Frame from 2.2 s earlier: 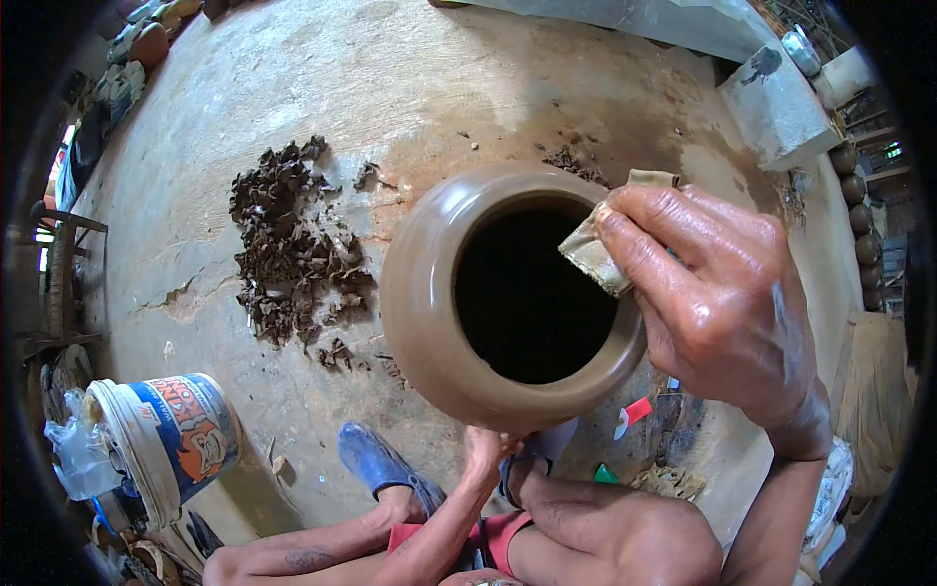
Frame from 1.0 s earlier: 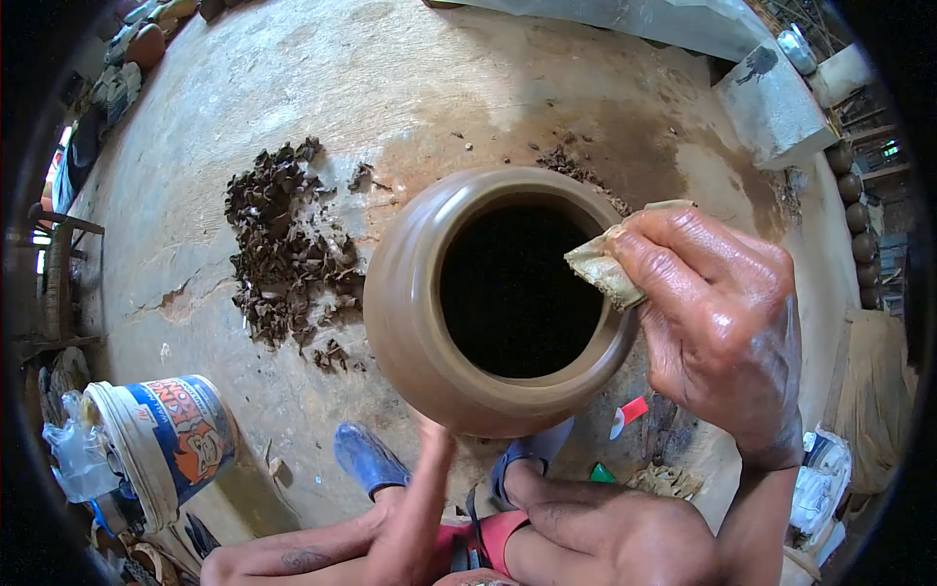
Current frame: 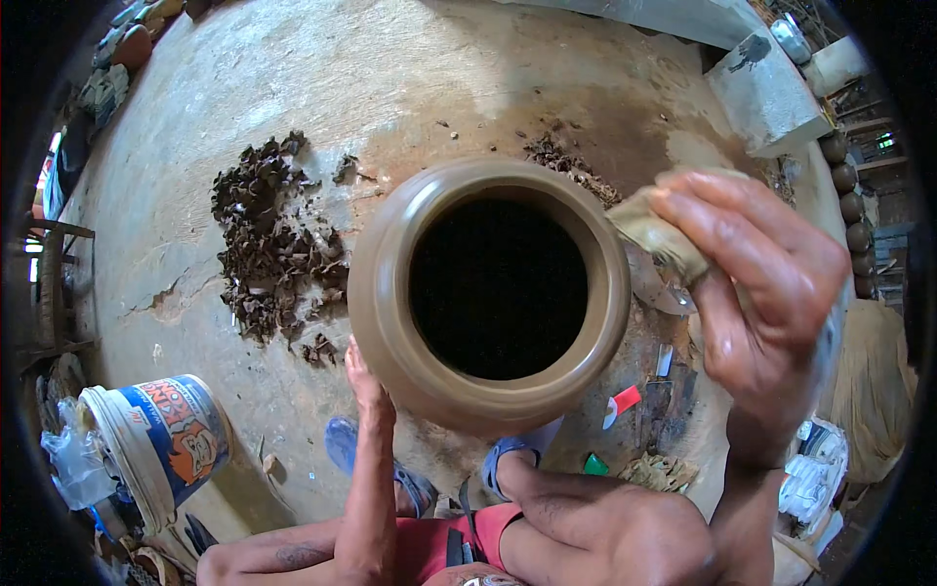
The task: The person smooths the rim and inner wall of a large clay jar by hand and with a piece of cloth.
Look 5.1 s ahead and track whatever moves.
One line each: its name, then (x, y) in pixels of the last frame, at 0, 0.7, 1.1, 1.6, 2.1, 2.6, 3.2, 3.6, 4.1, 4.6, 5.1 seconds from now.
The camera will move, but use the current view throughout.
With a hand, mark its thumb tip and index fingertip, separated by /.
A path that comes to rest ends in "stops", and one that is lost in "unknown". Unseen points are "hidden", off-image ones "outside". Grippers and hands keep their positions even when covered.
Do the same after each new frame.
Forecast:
large brown clay jar: (489, 293) (483, 284) (500, 284) (498, 285) (480, 288) (503, 287) (501, 280) (486, 284) (473, 279) (460, 284) (443, 276)
small folded beige cloth: (656, 234) (579, 248) (600, 286) (551, 237) (540, 249) (569, 267) (590, 289) (582, 253) (603, 299) (659, 240) (624, 288)
left hand: (371, 343)/(378, 335) (446, 374)/(433, 359) (444, 388)/(449, 384) (370, 349)/(362, 344) (466, 388)/(466, 383) (455, 383)/(451, 377) (437, 377)/(445, 374) (418, 377)/(422, 366) (465, 395)/(472, 390) (406, 366)/(399, 353) (453, 385)/(474, 388)
right hand: (697, 256)/(663, 202) (648, 270)/(612, 225) (666, 310)/(626, 264) (614, 262)/(582, 210) (641, 279)/(604, 220) (619, 294)/(618, 262) (655, 313)/(630, 272) (644, 269)/(602, 216) (655, 337)/(633, 282) (652, 256)/(655, 220) (616, 302)/(631, 256)

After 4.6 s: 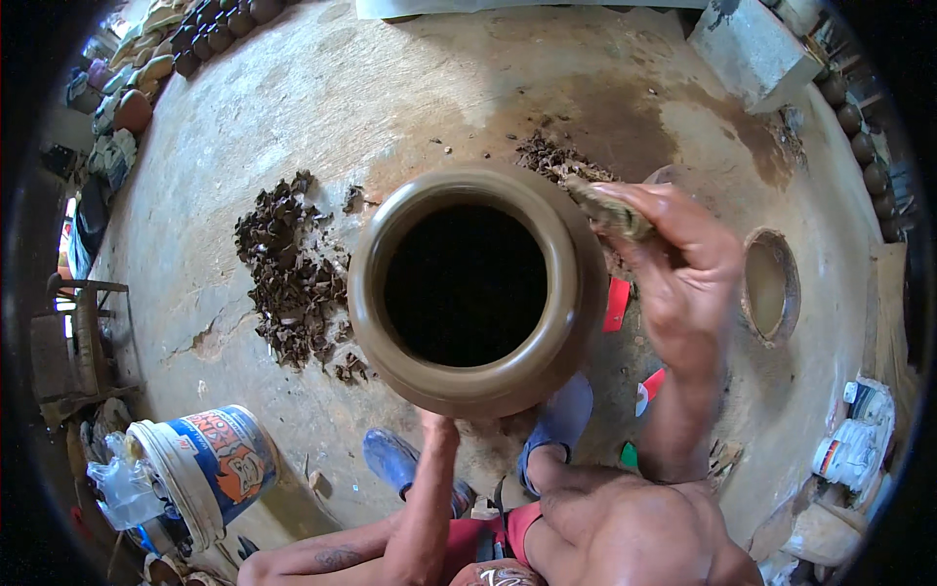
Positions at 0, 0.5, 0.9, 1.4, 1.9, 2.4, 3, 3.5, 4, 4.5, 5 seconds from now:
large brown clay jar: (477, 290) (460, 285) (433, 277) (409, 269) (442, 271) (443, 267) (457, 274) (436, 270) (410, 271) (421, 265) (428, 254)
small folded beige cloth: (612, 214) (580, 268) (552, 317) (597, 341) (566, 297) (569, 365) (549, 272) (534, 419) (568, 256) (584, 286) (594, 293)
dark round potter's wheel: hidden hidden hidden (533, 256) hidden hidden hidden hidden hidden hidden (470, 375)
left hand: (434, 375)/(428, 363) (481, 388)/(504, 389) (407, 357)/(423, 353) (376, 327)/(392, 324) (409, 361)/(426, 357) (406, 365)/(421, 362) (479, 379)/(497, 383) (371, 343)/(383, 339) (455, 374)/(466, 375) (471, 372)/(483, 374) (442, 363)/(467, 365)
right hand: (609, 231)/(603, 194) (577, 283)/(579, 235) (566, 342)/(573, 289) (603, 353)/(606, 308) (576, 318)/(572, 272) (600, 370)/(593, 323) (593, 289)/(579, 246) (574, 416)/(562, 370) (593, 272)/(594, 263) (593, 302)/(593, 295) (598, 316)/(596, 307)

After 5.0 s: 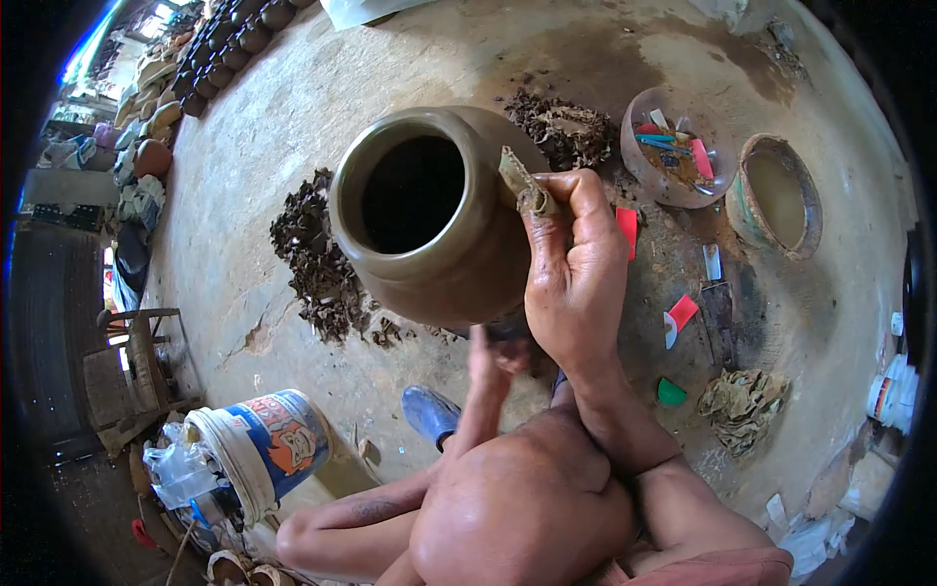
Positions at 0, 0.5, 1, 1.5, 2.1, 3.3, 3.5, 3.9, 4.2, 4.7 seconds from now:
large brown clay jar: (442, 217) (446, 218) (443, 213) (428, 217) (457, 207) (435, 217) (421, 221) (413, 218) (414, 221) (452, 209)
small folded beige cloth: (524, 183) (518, 200) (517, 201) (499, 204) (524, 200) (455, 242) (489, 239) (664, 285) stops
dark round potter's wheel: (498, 324) (501, 329) (494, 328) (487, 330) (506, 323) (569, 215) (550, 216) (541, 262) (517, 262) (491, 328)
left hand: (468, 314)/(496, 315) (471, 305)/(491, 300) (449, 294)/(472, 291) (462, 303)/(481, 305) (479, 307)/(504, 308) (431, 288)/(464, 292) (416, 289)/(449, 293) (391, 274)/(426, 276) (381, 271)/(417, 270) (474, 320)/(500, 323)
right hand: (534, 202)/(530, 195) (532, 213)/(531, 205) (530, 216)/(528, 205) (519, 225)/(518, 187) (535, 225)/(539, 165) (495, 266)/(478, 222) (545, 263)/(533, 223) (670, 287)/(681, 259) (570, 247)/(558, 209) (509, 290)/(494, 203)

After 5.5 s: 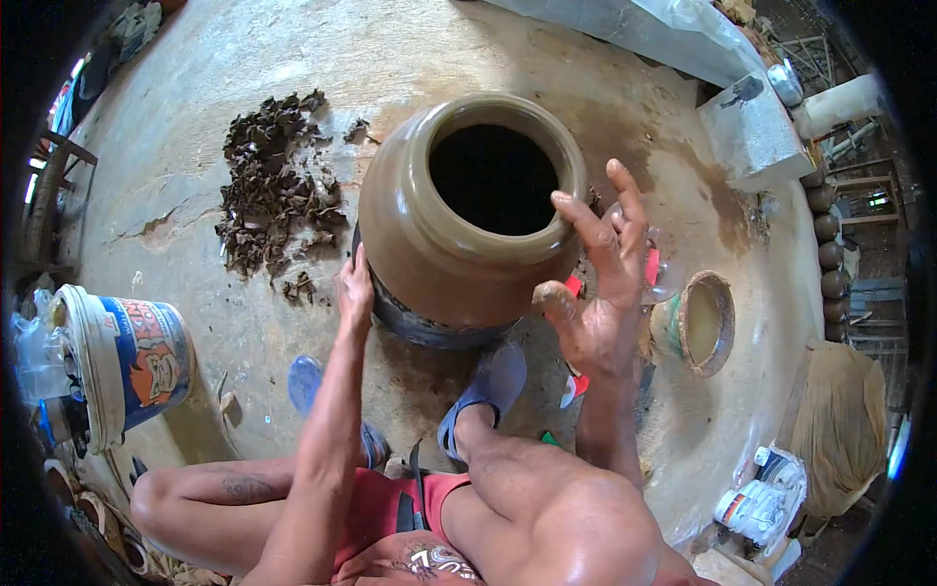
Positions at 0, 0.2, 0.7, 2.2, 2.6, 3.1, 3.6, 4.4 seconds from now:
large brown clay jar: (474, 209) (480, 212) (467, 214) (491, 217) (503, 230) (499, 230) (482, 228) (472, 223)
dark round potter's wheel: (427, 328) (434, 331) (428, 339) (419, 325) (394, 299) (395, 319) (392, 322) (429, 344)
left hand: (362, 245)/(373, 258) (402, 300)/(417, 318) (391, 300)/(392, 318) (427, 319)/(426, 335) (444, 328)/(453, 351) (454, 338)/(467, 355) (425, 320)/(435, 324) (436, 323)/(461, 341)
right hand: (534, 292)/(570, 199) (523, 319)/(570, 210) (479, 342)/(539, 215) (616, 249)/(625, 188) (597, 292)/(572, 201) (573, 334)/(566, 222) (531, 358)/(550, 228) (506, 368)/(536, 227)

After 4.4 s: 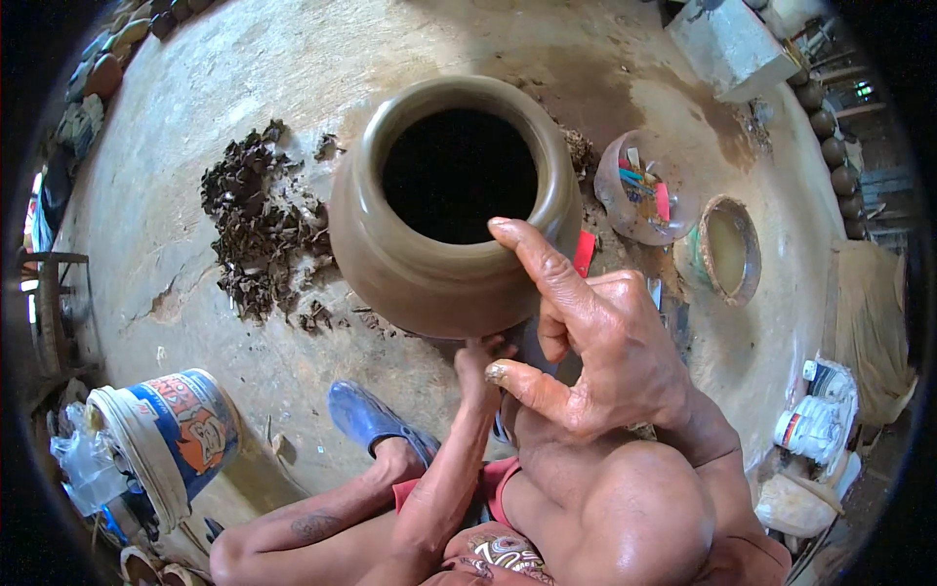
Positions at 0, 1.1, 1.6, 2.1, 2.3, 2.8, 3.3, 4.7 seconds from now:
large brown clay jar: (454, 207) (492, 204) (504, 210) (494, 216) (494, 219) (500, 215) (482, 219) (474, 243)
dark round potter's wheel: (447, 340) (395, 279) (401, 277) (387, 258) (391, 258) (398, 259) (384, 270) (369, 224)
left hand: (447, 318)/(478, 327) (423, 310)/(446, 325) (420, 310)/(439, 320) (390, 286)/(391, 303) (381, 283)/(385, 299) (374, 274)/(384, 289) (426, 314)/(444, 331) (322, 253)/(350, 259)
right hand: (514, 378)/(504, 216) (614, 157)/(547, 136) (636, 233)/(562, 190) (590, 328)/(532, 231) (548, 350)/(502, 245) (618, 130)/(622, 136) (533, 316)/(522, 217) (589, 154)/(551, 167)

